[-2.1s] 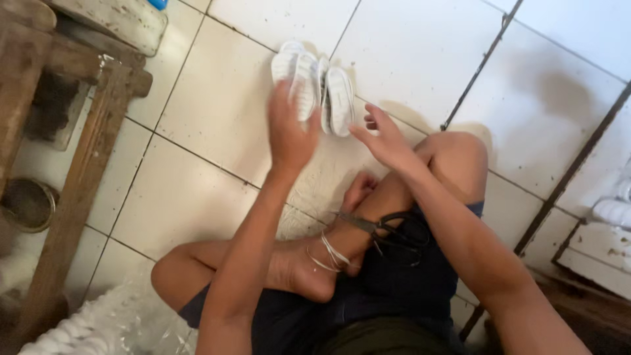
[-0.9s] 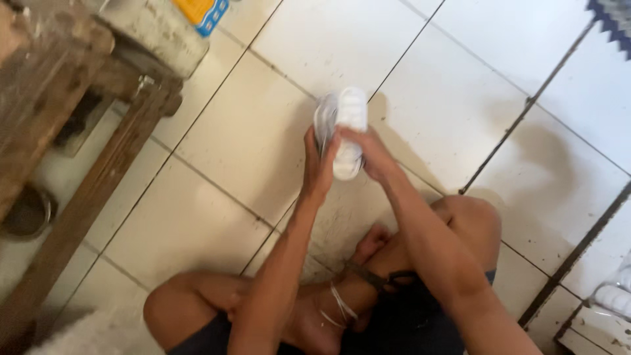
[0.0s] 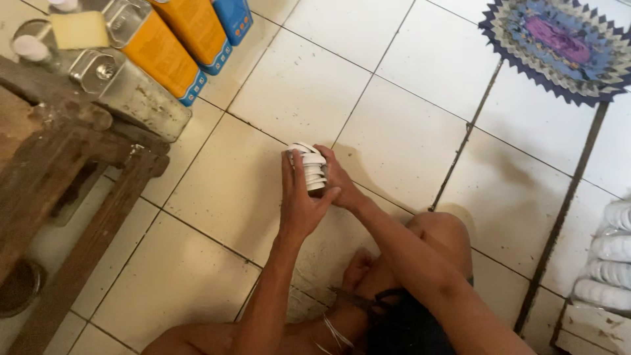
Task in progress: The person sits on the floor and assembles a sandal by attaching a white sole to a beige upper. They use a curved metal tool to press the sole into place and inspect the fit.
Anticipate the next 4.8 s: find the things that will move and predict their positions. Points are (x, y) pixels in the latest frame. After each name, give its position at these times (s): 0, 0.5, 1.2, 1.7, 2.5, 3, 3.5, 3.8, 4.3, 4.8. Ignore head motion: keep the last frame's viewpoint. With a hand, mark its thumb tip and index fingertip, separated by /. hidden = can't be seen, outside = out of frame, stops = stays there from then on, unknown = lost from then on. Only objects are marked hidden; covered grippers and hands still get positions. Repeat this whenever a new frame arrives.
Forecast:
stack of white soles: (310, 168) (299, 180) (296, 188) (296, 184) outside outside outside stops
black scissors: (375, 305) (375, 305) (375, 305) (375, 305) (375, 305) (375, 305) (375, 305) (375, 305) (356, 297) (338, 290)
left hand: (341, 190)/(295, 150) (317, 206)/(265, 177) (318, 213)/(268, 179) (306, 234)/(255, 206) outside outside outside outside outside outside
right hand: (305, 188)/(315, 143) (301, 206)/(304, 149) (309, 210)/(295, 160) (299, 201)/(294, 161) outside/(177, 341) (240, 333)/(238, 339) (239, 313)/(240, 321) (245, 299)/(246, 308) (269, 298)/(268, 291) (352, 295)/(352, 278)

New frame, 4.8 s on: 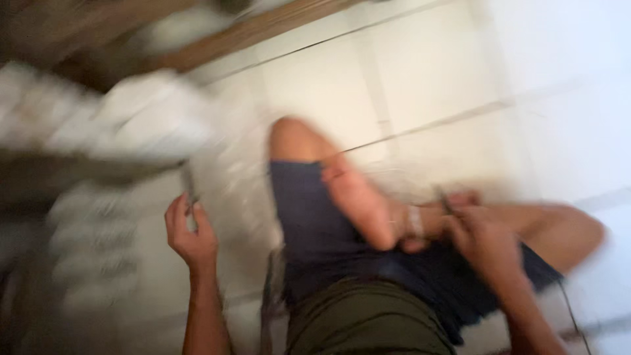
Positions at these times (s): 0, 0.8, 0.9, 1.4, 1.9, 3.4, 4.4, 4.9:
black scissors: (450, 209) (523, 151) (519, 150) (523, 156) (523, 156) (523, 156) (522, 156) (494, 168)
clear plastic bag: (235, 173) (350, 78) (356, 101) (360, 123) (345, 115) (343, 83) stops
left hand: (198, 204)/(184, 192) (352, 119)/(355, 106) (361, 135)/(369, 126) (344, 160)/(332, 129) (340, 140)/(327, 112) (329, 112)/(327, 100) stops
right hand: (452, 223)/(460, 213) (509, 166)/(526, 155) (502, 163)/(517, 149) (409, 150)/(429, 129) (412, 150)/(421, 141) (420, 223)/(425, 200) (501, 160)/(518, 165) (485, 167)/(481, 169)

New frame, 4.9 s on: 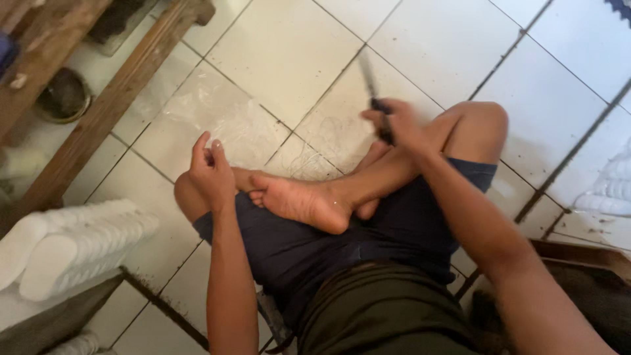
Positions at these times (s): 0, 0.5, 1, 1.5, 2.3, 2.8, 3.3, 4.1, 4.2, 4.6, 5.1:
black scissors: (379, 108) (624, 64) (514, 148) (491, 152) stops
clear plastic bag: (212, 113) (214, 113) (212, 118) (218, 126) (203, 115) (207, 126) (212, 118) (185, 143) (183, 141) (195, 137) (201, 130)
clump of white thread scraps: (320, 146) (320, 146) (320, 146) (320, 146) (326, 136) (334, 82) (309, 46) (279, 24) stops
left hand: (216, 143)/(207, 134) (212, 141)/(203, 132) (214, 147)/(205, 137) (215, 149)/(206, 139) (175, 134)/(167, 122) (189, 157)/(185, 148) (217, 147)/(213, 137) (134, 176)/(139, 167) (140, 172)/(143, 164) (154, 162)/(159, 154) (165, 157)/(168, 148)
right hand: (374, 111)/(374, 114) (613, 72)/(608, 71) (514, 133)/(516, 133) (339, 217)/(336, 200) (303, 200)/(280, 187) (341, 160)/(335, 118) (321, 82)/(341, 47) (231, 173)/(217, 139) (225, 150)/(217, 115) (281, 59)/(290, 33) (279, 58)/(281, 33)

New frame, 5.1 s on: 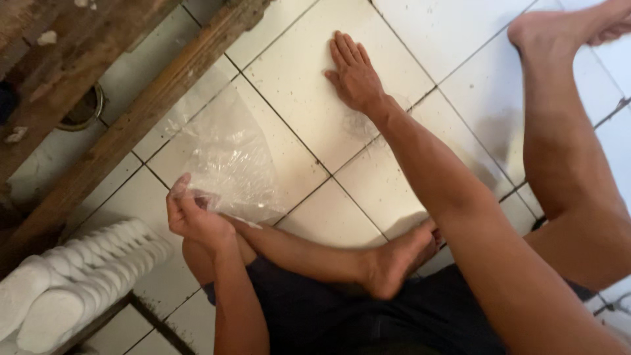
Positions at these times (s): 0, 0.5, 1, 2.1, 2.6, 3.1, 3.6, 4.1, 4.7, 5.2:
clear plastic bag: (227, 158) (237, 154) (240, 148) (245, 143) (271, 123) (274, 119) (268, 118) (253, 152) stops
clump of white thread scraps: (361, 123) (389, 128) (373, 119) (358, 105) (352, 99) (412, 161) (356, 221) (309, 261) (292, 230) (312, 255)
left hand: (184, 190)/(188, 177) (194, 183)/(200, 172) (202, 183)/(206, 170) (228, 178)/(225, 166) (290, 157)/(285, 145) (305, 135)/(299, 121) (295, 152)/(290, 138) (235, 168)/(227, 156) (235, 180)/(228, 168) (244, 176)/(238, 165)
right hand: (326, 73)/(332, 41) (310, 127)/(314, 90) (359, 121)/(377, 88) (339, 107)/(338, 88) (324, 112)/(333, 92) (385, 110)/(384, 118) (307, 157)/(299, 149) (348, 164)/(365, 118) (350, 147)/(353, 121) (375, 175)/(399, 131)

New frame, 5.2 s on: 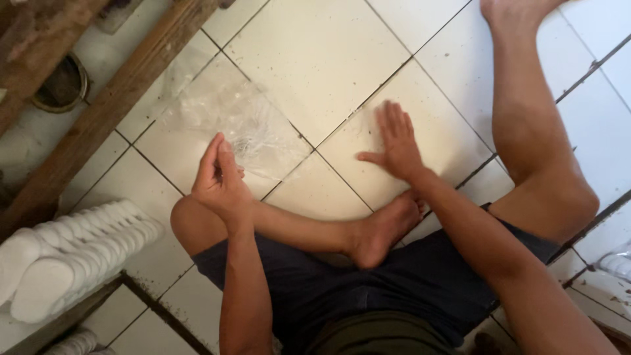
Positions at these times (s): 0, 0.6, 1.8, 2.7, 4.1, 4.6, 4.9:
clear plastic bag: (232, 118) (234, 121) (247, 114) (247, 110) stops
clump of white thread scraps: (251, 141) (255, 141) (275, 133) (282, 128) stops
left hand: (225, 146)/(219, 136) (235, 147)/(228, 136) (260, 141)/(255, 129) (272, 131)/(267, 120) (276, 137)/(271, 127) (274, 134)/(269, 123) (271, 132)/(266, 121)
right hand: (359, 150)/(379, 103) (371, 130)/(374, 104) (355, 120)/(349, 109) (354, 105)/(354, 105) (351, 119)/(348, 111) (348, 111)/(350, 108) (364, 101)/(363, 103)

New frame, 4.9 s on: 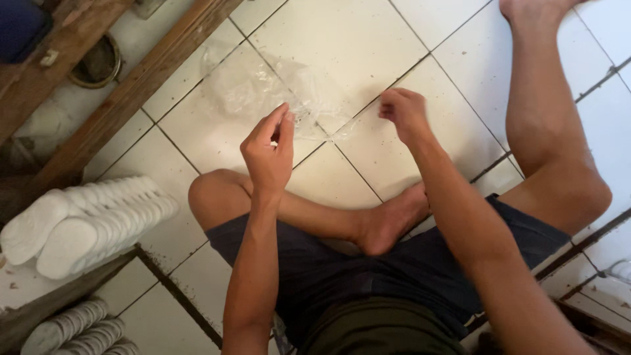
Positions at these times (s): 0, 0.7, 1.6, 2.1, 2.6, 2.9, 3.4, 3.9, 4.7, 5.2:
clear plastic bag: (271, 89) (267, 87) (271, 89) (334, 28) (340, 53) (322, 73) (340, 108) outside (43, 125) (43, 125)
left hand: (291, 114)/(287, 104) (292, 105)/(288, 95) (285, 105)/(281, 92) outside/(182, 1) (352, 128)/(302, 67) (326, 113)/(334, 89) (326, 150)/(292, 127) (199, 20)/outside (345, 197)/(338, 194) (346, 189)/(337, 186)
right hand: (380, 96)/(378, 98) (342, 145)/(350, 134) (333, 108)/(348, 73) unknown

